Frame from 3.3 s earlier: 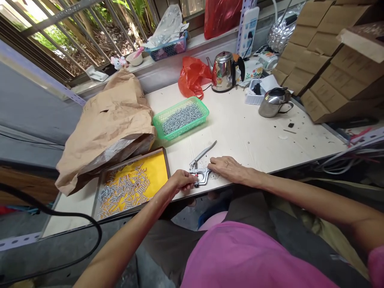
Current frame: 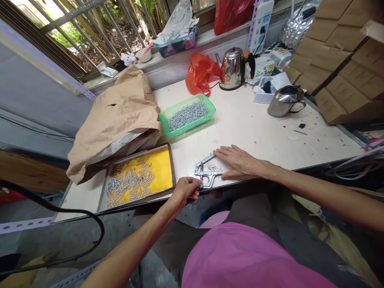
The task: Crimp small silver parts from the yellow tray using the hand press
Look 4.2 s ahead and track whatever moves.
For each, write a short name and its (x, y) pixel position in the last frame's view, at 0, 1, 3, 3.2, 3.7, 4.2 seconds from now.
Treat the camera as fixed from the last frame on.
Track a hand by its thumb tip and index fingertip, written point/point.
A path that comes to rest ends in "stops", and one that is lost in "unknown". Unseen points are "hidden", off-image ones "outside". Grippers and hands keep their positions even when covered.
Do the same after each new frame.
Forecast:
silver plier-style hand press: (208, 173) (210, 169) (205, 169) (200, 170) (202, 173) (200, 170)
left hand: (206, 180)/(200, 186) (210, 177)/(209, 165) (233, 190)/(230, 173) (233, 191)/(231, 172) (145, 170)/(149, 171) (149, 165)/(151, 169)
right hand: (222, 178)/(214, 155) (219, 172)/(210, 156) (199, 183)/(200, 184) (192, 179)/(193, 182) (185, 116)/(183, 108) (217, 170)/(216, 173)

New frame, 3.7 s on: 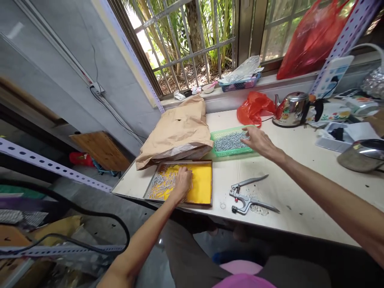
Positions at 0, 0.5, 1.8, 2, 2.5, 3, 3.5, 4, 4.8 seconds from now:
silver plier-style hand press: (245, 198) (242, 195) (248, 195) (249, 195) (248, 196) (248, 197) (258, 195) (261, 194) (248, 202)
left hand: (190, 175)/(191, 177) (193, 172)/(194, 175) (245, 202)/(235, 207) (245, 203)/(235, 206) (247, 208)/(239, 210) (246, 208)/(239, 211) (256, 203)/(255, 187) (262, 196)/(259, 195) (277, 234)/(282, 227)
right hand: (241, 139)/(240, 132) (263, 202)/(260, 204) (269, 201)/(268, 203) (270, 202)/(269, 203) (268, 203)/(268, 201) (264, 203)/(254, 180) (265, 203)/(263, 190) (265, 195)/(265, 195) (244, 200)/(245, 201)

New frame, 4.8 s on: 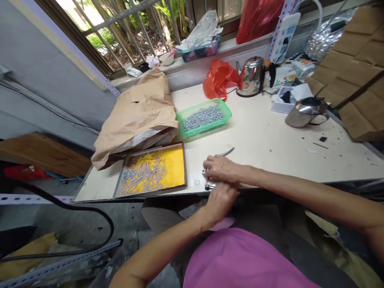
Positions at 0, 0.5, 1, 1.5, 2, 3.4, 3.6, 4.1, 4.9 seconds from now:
silver plier-style hand press: (215, 176) (213, 176) (213, 173) (216, 171) (216, 172) (223, 168) (223, 168) (213, 172) (212, 175)
small silver metal part: hidden hidden (172, 165) (208, 178) (209, 181) hidden hidden hidden (189, 118)
left hand: (239, 196)/(243, 189) (162, 165)/(161, 169) (172, 166)/(172, 169) (210, 179)/(206, 184) (211, 182)/(206, 186) (225, 169)/(223, 167) (224, 168)/(223, 166) (236, 185)/(236, 176) (187, 173)/(186, 175)
right hand: (213, 174)/(214, 175) (195, 144)/(194, 146) (220, 175)/(220, 173) (230, 176)/(230, 177) (229, 186)/(229, 178) (229, 167)/(228, 166) (229, 167)/(228, 164) (223, 151)/(222, 152) (191, 123)/(188, 123)

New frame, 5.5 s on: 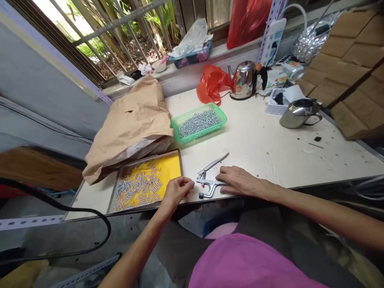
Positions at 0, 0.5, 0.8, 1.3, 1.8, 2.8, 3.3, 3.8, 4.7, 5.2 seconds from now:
silver plier-style hand press: (209, 182) (211, 179) (211, 180) (211, 180) (211, 180) (220, 175) (209, 181) (206, 181) (211, 185) (211, 185)
small silver metal part: (194, 184) (205, 188) (206, 189) (206, 190) (205, 187) hidden hidden (182, 160) hidden hidden
left hand: (192, 182)/(191, 186) (207, 187)/(204, 194) (209, 190)/(202, 197) (209, 191)/(203, 196) (207, 186)/(204, 186) (224, 181)/(223, 171) (242, 204)/(239, 185) (220, 196)/(222, 184) (156, 179)/(158, 183) (157, 178)/(159, 181)
right hand: (221, 186)/(220, 182) (226, 184)/(225, 182) (226, 183)/(226, 183) (226, 185)/(218, 165) (225, 181)/(218, 169) (227, 176)/(228, 170) (211, 171)/(211, 171) (184, 160)/(184, 161) (221, 182)/(220, 183) (221, 181)/(221, 185)

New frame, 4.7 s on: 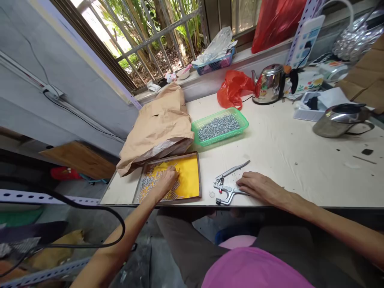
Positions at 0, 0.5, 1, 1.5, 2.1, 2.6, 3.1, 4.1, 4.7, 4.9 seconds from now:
silver plier-style hand press: (229, 189) (229, 188) (230, 184) (232, 183) (231, 184) (233, 183) (232, 183) (243, 178) (230, 184) (230, 183)
left hand: (175, 177)/(177, 180) (176, 176)/(177, 179) (222, 188)/(218, 193) (231, 193)/(223, 197) (231, 194)/(221, 198) (231, 195)/(222, 198) (231, 195)/(222, 198) (244, 183)/(242, 176) (256, 199)/(255, 183) (267, 212)/(264, 193)
right hand: (240, 187)/(238, 188) (240, 186)/(239, 191) (240, 187)/(242, 189) (242, 192)/(245, 189) (245, 189)/(244, 188) (243, 192)/(235, 168) (242, 189)/(241, 171) (250, 181)/(249, 177) (247, 173)/(246, 169) (245, 163)/(244, 161)

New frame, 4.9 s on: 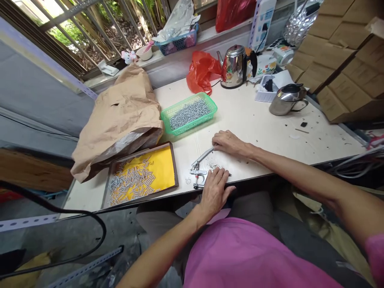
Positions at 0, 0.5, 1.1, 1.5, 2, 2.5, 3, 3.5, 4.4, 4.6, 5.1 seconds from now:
silver plier-style hand press: (203, 170) (199, 173) (196, 177) (200, 173) (207, 169) (208, 169) (208, 168) (208, 166) (213, 160) (214, 159) (202, 169)
small silver metal part: hidden hidden hidden (159, 157) (201, 178) (202, 179) (202, 179) (202, 176) hidden hidden hidden
left hand: (234, 189)/(231, 173) (220, 214)/(224, 206) (144, 163)/(147, 166) (159, 159)/(160, 161) (204, 175)/(199, 182) (205, 178)/(201, 183) (206, 178)/(201, 185) (203, 175)/(201, 178) (216, 164)/(213, 162) (217, 162)/(213, 161) (227, 182)/(227, 170)
right hand: (215, 149)/(215, 147) (193, 187)/(196, 187) (180, 120)/(176, 117) (212, 177)/(213, 175) (218, 168)/(220, 169) (218, 167)/(221, 169) (220, 171)/(210, 150) (219, 166)/(215, 157) (216, 161)/(218, 161) (214, 162)/(218, 159) (215, 147)/(215, 146)

